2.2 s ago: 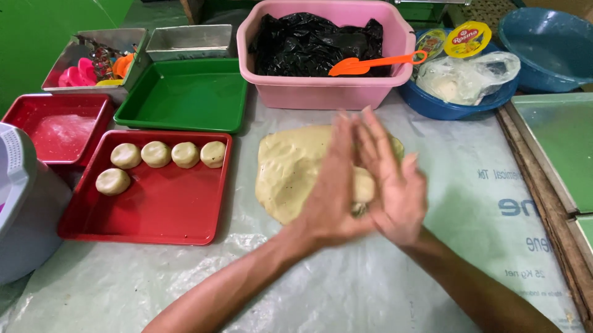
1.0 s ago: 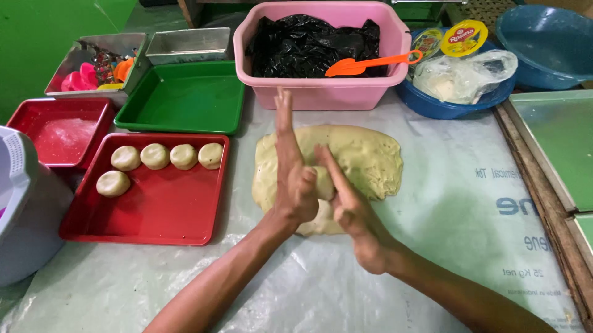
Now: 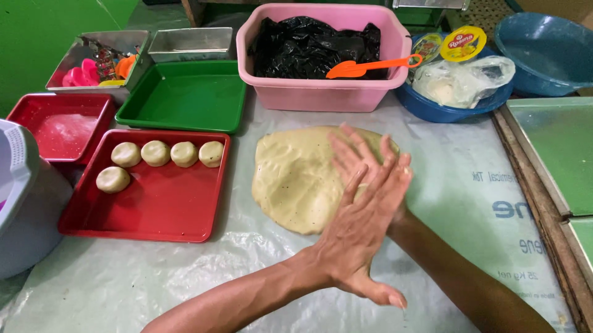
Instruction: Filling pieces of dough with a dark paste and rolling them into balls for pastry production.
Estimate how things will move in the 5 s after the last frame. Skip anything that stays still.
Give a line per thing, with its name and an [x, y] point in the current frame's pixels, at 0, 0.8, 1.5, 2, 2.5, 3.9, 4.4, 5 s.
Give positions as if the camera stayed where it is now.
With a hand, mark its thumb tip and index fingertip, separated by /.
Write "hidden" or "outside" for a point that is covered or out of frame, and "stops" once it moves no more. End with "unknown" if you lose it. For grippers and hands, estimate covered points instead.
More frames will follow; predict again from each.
smooth round dough ball: hidden hidden hidden [338, 190] [338, 191] [374, 192] [373, 185] [316, 178]
left hand: [402, 302]/[408, 174] [367, 172]/[349, 114] [388, 261]/[374, 150] [322, 181]/[316, 113] [340, 176]/[318, 108] [388, 250]/[378, 137] [393, 242]/[361, 132] [281, 121]/[295, 107]
right hand: [389, 139]/[343, 126] [345, 211]/[365, 162] [394, 152]/[347, 126] [375, 195]/[350, 124] [355, 170]/[337, 132] [374, 178]/[385, 161] [418, 145]/[363, 105] [307, 206]/[307, 151]

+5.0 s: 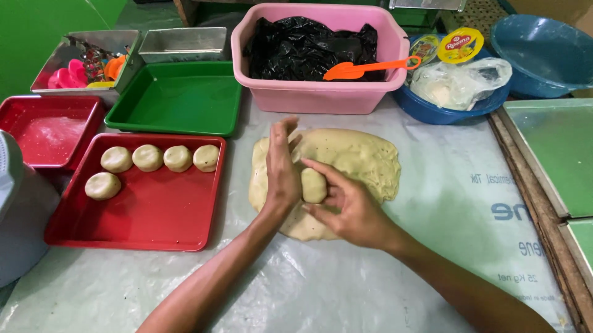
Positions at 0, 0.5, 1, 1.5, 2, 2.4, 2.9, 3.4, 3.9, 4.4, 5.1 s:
smooth round dough ball: [313, 185] [329, 164] [328, 174] [321, 170] [328, 178] [324, 177] [312, 169] [309, 167] [313, 172] [310, 170] [309, 166]
left hand: [277, 127]/[291, 112] [332, 165]/[335, 156] [332, 175]/[317, 132] [331, 180]/[307, 133] [326, 170]/[315, 137] [332, 174]/[319, 137] [333, 178]/[330, 141] [342, 190]/[327, 145] [345, 184]/[334, 171] [346, 184]/[332, 168] [346, 179]/[332, 167]
right hand: [304, 215]/[303, 158] [315, 178]/[327, 149] [310, 183]/[310, 160] [307, 180]/[300, 164] [310, 179]/[303, 168] [308, 186]/[306, 174] [303, 196]/[299, 164] [322, 172]/[308, 159] [314, 171]/[300, 161] [321, 168]/[303, 160] [323, 167]/[308, 155]

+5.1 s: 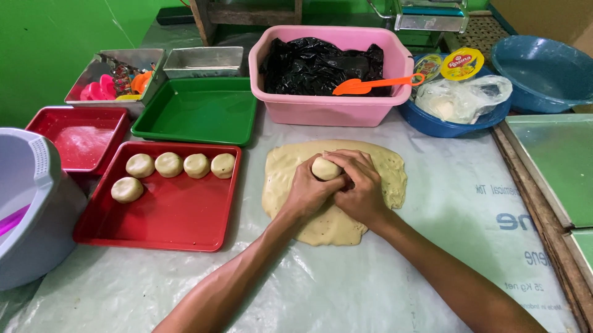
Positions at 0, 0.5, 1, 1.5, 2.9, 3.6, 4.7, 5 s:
smooth round dough ball: [325, 167] [325, 172] [319, 175] [327, 168] [339, 177] [339, 181] [328, 172] [329, 177]
left hand: [360, 180]/[346, 169] [356, 184]/[345, 172] [329, 160]/[335, 164] [348, 165]/[345, 169] [340, 163]/[345, 166] [341, 167]/[341, 163] [360, 190]/[350, 174] [356, 193]/[347, 181]
right hand: [338, 169]/[325, 157] [328, 174]/[317, 158] [312, 188]/[316, 152] [324, 172]/[334, 158] [325, 181]/[325, 165] [321, 184]/[327, 172] [338, 168]/[325, 156] [331, 173]/[319, 164]

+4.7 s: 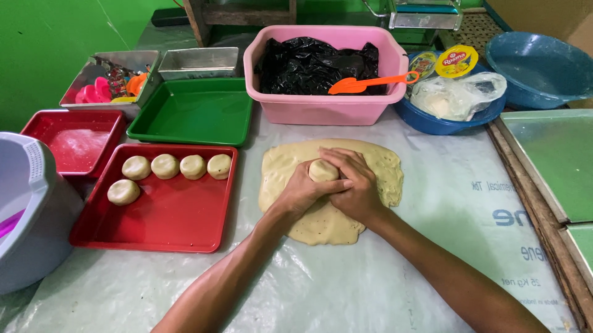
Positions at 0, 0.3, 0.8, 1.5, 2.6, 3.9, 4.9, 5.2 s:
smooth round dough ball: [323, 171] [324, 176] [320, 175] [314, 168] [334, 175] [334, 176] [333, 175] [367, 135]
left hand: [355, 188]/[345, 173] [351, 192]/[343, 180] [345, 190]/[339, 175] [334, 169]/[335, 162] [348, 183]/[343, 181] [352, 187]/[345, 169] [297, 158]/[317, 163] [301, 157]/[331, 174]
right hand: [332, 167]/[319, 155] [326, 172]/[313, 164] [319, 175]/[310, 165] [313, 188]/[322, 140] [320, 175]/[323, 165] [318, 178]/[318, 167] [319, 197]/[313, 165] [358, 140]/[346, 112]

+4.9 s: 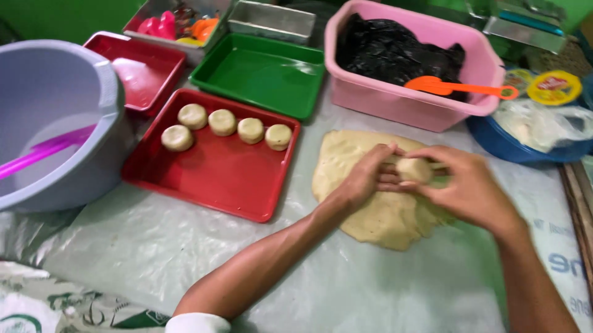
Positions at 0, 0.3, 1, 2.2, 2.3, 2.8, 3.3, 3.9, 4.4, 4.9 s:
smooth round dough ball: [414, 171] [471, 136] [229, 150] stops
left hand: [389, 146]/[404, 155] [403, 145]/[421, 170] [410, 157]/[416, 173] [433, 176]/[430, 173] [437, 180]/[435, 175] [427, 174]/[434, 167] [462, 202]/[468, 183] [439, 230]/[479, 187] [427, 239]/[480, 183] [451, 226]/[479, 183]
right hand: [408, 191]/[410, 156] [475, 140]/[468, 106] [218, 164]/[206, 142] [275, 154]/[272, 147] [334, 154]/[328, 147] [432, 253]/[435, 213] [432, 237]/[436, 226] [452, 223]/[443, 215] [445, 228]/[435, 214] [452, 215]/[442, 203]

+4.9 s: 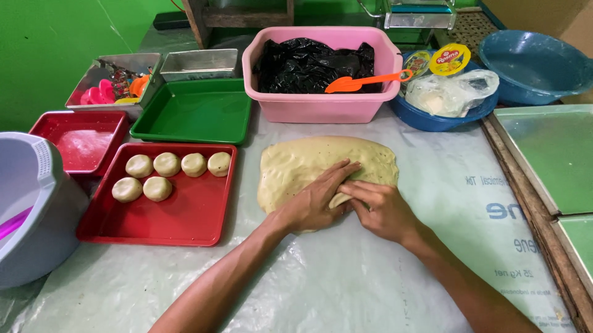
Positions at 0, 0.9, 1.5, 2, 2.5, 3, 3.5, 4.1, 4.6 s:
small lumpy piece of dough: hidden [358, 200] [361, 197] [367, 195] [370, 196] [379, 191] [411, 173] [405, 190] [401, 195]
left hand: [346, 208]/[358, 165] [347, 195]/[358, 162] [349, 215]/[363, 180] [362, 209]/[361, 183] [362, 201]/[355, 188] [360, 202]/[357, 188] [358, 205]/[356, 189] [360, 214]/[360, 189] [355, 192]/[353, 166]
right hand: [350, 198]/[338, 191] [350, 216]/[346, 188] [357, 202]/[351, 190] [373, 196]/[360, 191] [365, 207]/[359, 190] [368, 195]/[364, 184] [397, 172]/[395, 158] [406, 156]/[408, 199] [405, 157]/[398, 193]

